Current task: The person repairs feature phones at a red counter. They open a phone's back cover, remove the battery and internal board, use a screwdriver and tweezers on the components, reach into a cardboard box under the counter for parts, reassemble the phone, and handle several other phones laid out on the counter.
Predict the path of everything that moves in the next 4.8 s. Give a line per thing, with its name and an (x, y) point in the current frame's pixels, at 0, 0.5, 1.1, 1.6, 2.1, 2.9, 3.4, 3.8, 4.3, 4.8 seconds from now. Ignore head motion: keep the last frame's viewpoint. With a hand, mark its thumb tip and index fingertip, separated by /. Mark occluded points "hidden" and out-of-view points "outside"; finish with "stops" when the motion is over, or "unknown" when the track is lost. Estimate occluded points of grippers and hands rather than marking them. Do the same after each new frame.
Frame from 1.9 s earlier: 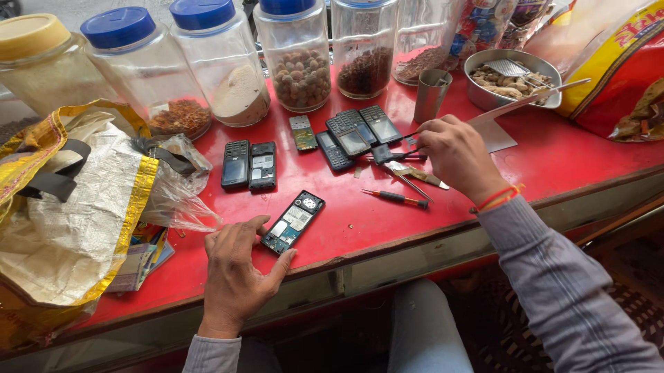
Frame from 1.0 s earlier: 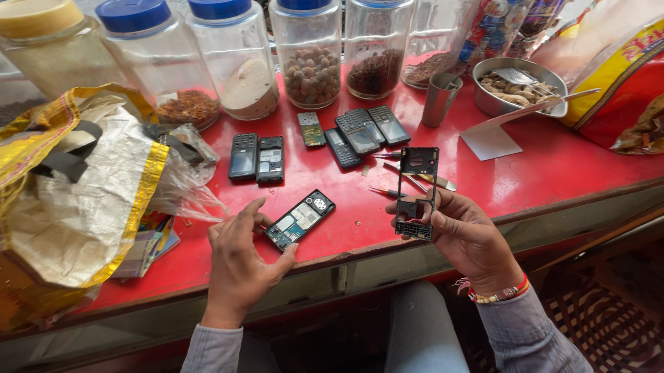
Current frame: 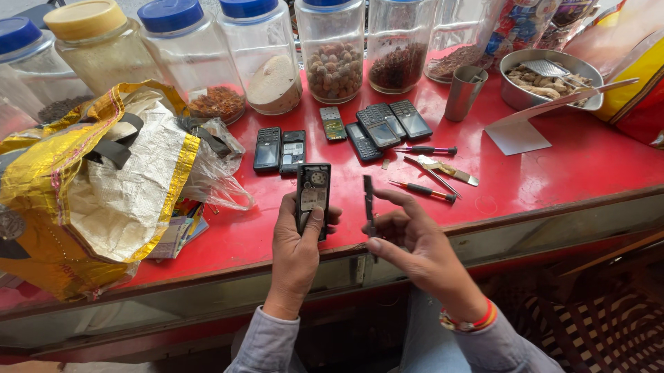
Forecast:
opened black phone with exposed circuit board: (312, 199) (313, 197) (315, 197) (314, 196) (315, 197) (332, 193) (334, 208) (323, 210) (312, 220) (311, 223)
black plastic phone housing frame: (369, 212) (323, 197) (319, 197) (316, 195) (315, 197) (332, 193) (336, 212) (324, 214) (312, 223) (311, 224)
left hand: (318, 205)/(320, 201) (290, 202)/(324, 188) (292, 202)/(321, 185) (299, 202)/(323, 186) (300, 199)/(324, 190) (330, 224)/(331, 208) (317, 233)/(321, 210) (305, 220)/(297, 207) (285, 228)/(285, 210) (288, 232)/(285, 215)
right hand: (372, 244)/(375, 195) (317, 232)/(333, 181) (314, 230)/(331, 177) (316, 227)/(328, 174) (339, 225)/(335, 211) (346, 223)/(346, 216) (352, 201)/(349, 176) (350, 208)/(351, 194) (340, 223)/(342, 211) (338, 222)/(337, 203)

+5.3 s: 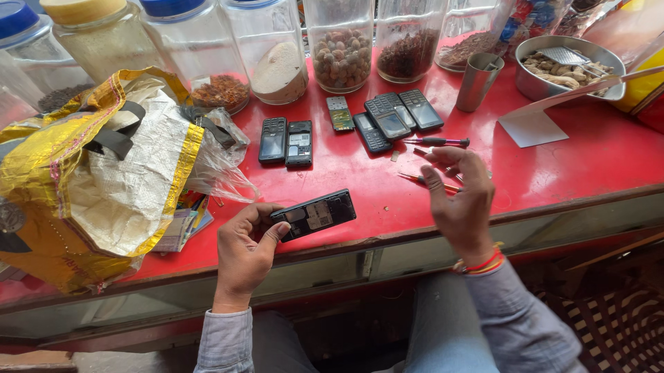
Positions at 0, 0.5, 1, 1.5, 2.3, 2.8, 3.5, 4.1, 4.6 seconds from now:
opened black phone with exposed circuit board: (313, 214) (306, 205) (293, 201) (304, 141) (316, 136) stops
black plastic phone housing frame: (313, 214) (306, 205) (293, 201) (304, 141) (316, 136) stops
grey keypad phone: (388, 118) (388, 118) (388, 118) (388, 118) (386, 120) (359, 117) (336, 123) stops
dark blue keypad phone: (371, 134) (371, 134) (371, 134) (371, 134) (371, 134) (371, 134) (367, 122) (366, 126) (326, 200)
dark blue phone back cover: hidden hidden hidden hidden hidden hidden hidden (367, 126) (327, 204)
left hand: (285, 224)/(283, 213) (280, 220)/(276, 211) (269, 221)/(263, 211) (291, 151)/(277, 152) (407, 139)/(373, 114) (361, 139)/(340, 121) (391, 140)/(365, 140) (362, 141)/(354, 139) (315, 212)/(312, 197)
right hand: (425, 166)/(437, 153) (443, 170)/(448, 161) (443, 169)/(447, 162) (440, 172)/(445, 166) (441, 175)/(444, 172) (443, 173)/(447, 170) (443, 172)/(447, 171) (445, 172)/(449, 170) (439, 172)/(445, 163)

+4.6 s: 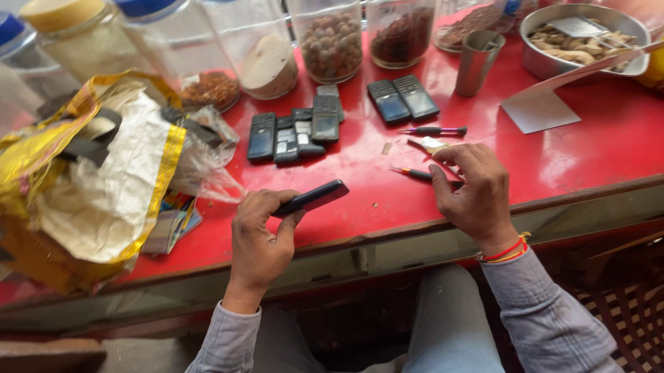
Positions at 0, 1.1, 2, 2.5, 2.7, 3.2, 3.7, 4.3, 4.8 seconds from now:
dark blue keypad phone: (310, 199) (310, 217) (308, 218) (308, 217) (312, 216) (312, 230) (306, 229) (307, 216) (301, 220)
dark blue phone back cover: (312, 202) (311, 220) (309, 221) (308, 220) (312, 216) (313, 232) (307, 231) (307, 219) (301, 223)
left hand: (300, 210)/(296, 196) (307, 229)/(301, 215) (307, 229)/(300, 212) (307, 228)/(297, 213) (297, 219)/(285, 196) (295, 238)/(289, 175) (275, 209)/(307, 178) (283, 194)/(316, 171) (269, 201)/(313, 178)
right hand: (431, 164)/(437, 156) (345, 222)/(336, 205) (336, 221)/(331, 204) (334, 221)/(326, 205) (333, 222)/(329, 192) (337, 239)/(331, 232) (319, 245)/(329, 198) (304, 211)/(328, 186) (294, 216)/(320, 194)

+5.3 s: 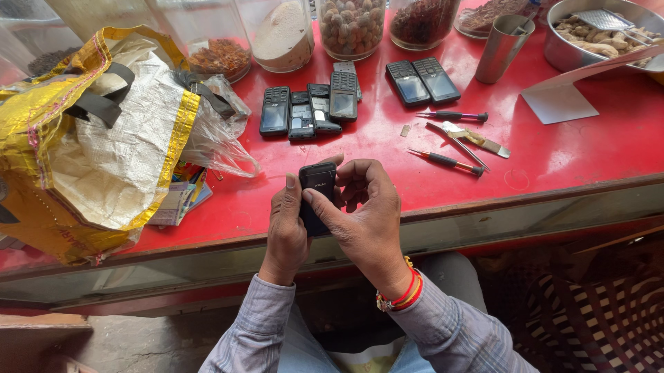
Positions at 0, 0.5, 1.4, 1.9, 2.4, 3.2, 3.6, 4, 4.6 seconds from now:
dark blue keypad phone: (317, 199) (317, 198) (317, 195) (318, 195) (321, 194) (328, 194) (327, 193) (328, 188) (314, 187)
dark blue phone back cover: (317, 202) (316, 202) (317, 198) (318, 198) (321, 196) (328, 196) (331, 201) (332, 200) (391, 101)
left hand: (286, 174)/(335, 161) (283, 176)/(327, 185) (288, 171)/(331, 164) (289, 170)/(333, 171) (292, 168)/(334, 176) (305, 168)/(340, 186) (305, 167)/(343, 193) (302, 163)/(342, 189) (270, 156)/(322, 163)
right hand: (310, 195)/(339, 172) (312, 190)/(341, 181) (302, 204)/(328, 163) (306, 207)/(324, 160) (310, 196)/(332, 161) (320, 200)/(338, 170) (333, 195)/(345, 174) (337, 197)/(337, 182) (403, 108)/(400, 97)

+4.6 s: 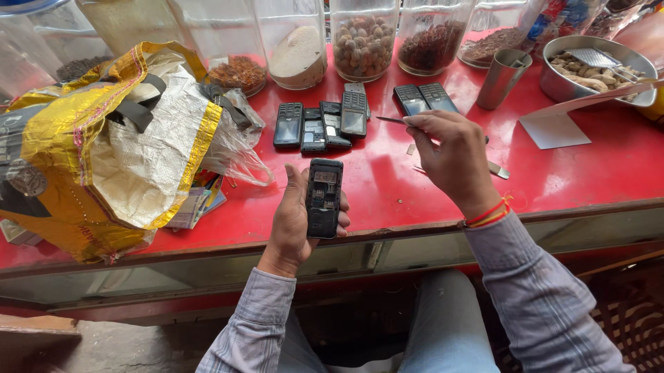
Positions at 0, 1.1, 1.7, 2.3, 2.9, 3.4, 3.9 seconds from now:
dark blue keypad phone: (324, 198) (382, 272) (400, 313) (409, 321) (347, 198) stops
dark blue phone back cover: (399, 121) (396, 141) stops
orange and black screwdriver: (420, 171) (420, 171) (420, 171) (420, 171) (420, 171) (471, 173) (403, 155)
left hand: (285, 166)/(332, 175) (368, 301)/(364, 246) (375, 344)/(370, 278) (376, 367)/(375, 285) (350, 219)/(331, 185) (346, 217)/(333, 190) (350, 216)/(336, 189)
right hand: (411, 128)/(408, 118) (415, 294)/(421, 236) (438, 359)/(454, 274) (472, 367)/(463, 277) (457, 180)/(456, 166) (474, 182)/(480, 173) (408, 157)/(402, 143)

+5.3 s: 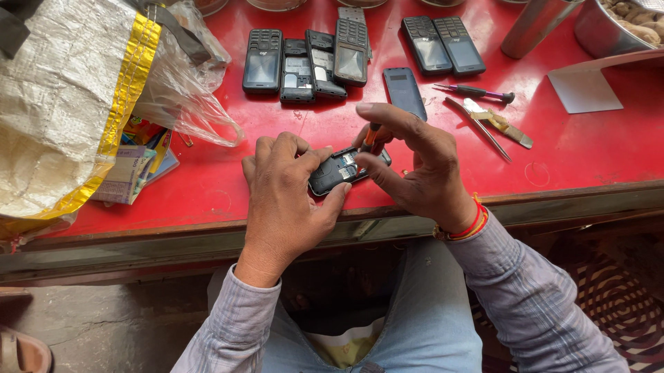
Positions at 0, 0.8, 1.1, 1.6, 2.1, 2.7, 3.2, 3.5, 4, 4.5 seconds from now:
orange and black screwdriver: (367, 142) (371, 138) (368, 141) (371, 139) (369, 145) (369, 146) (366, 143) (394, 125) (432, 136) (423, 143)
right hand: (358, 160)/(366, 106) (352, 157)/(359, 112) (359, 158)/(360, 117) (353, 155)/(356, 105) (358, 163)/(358, 112) (358, 159)/(354, 109) (354, 159)/(352, 113) (383, 136)/(409, 90) (416, 148)/(450, 101) (401, 160)/(432, 113)

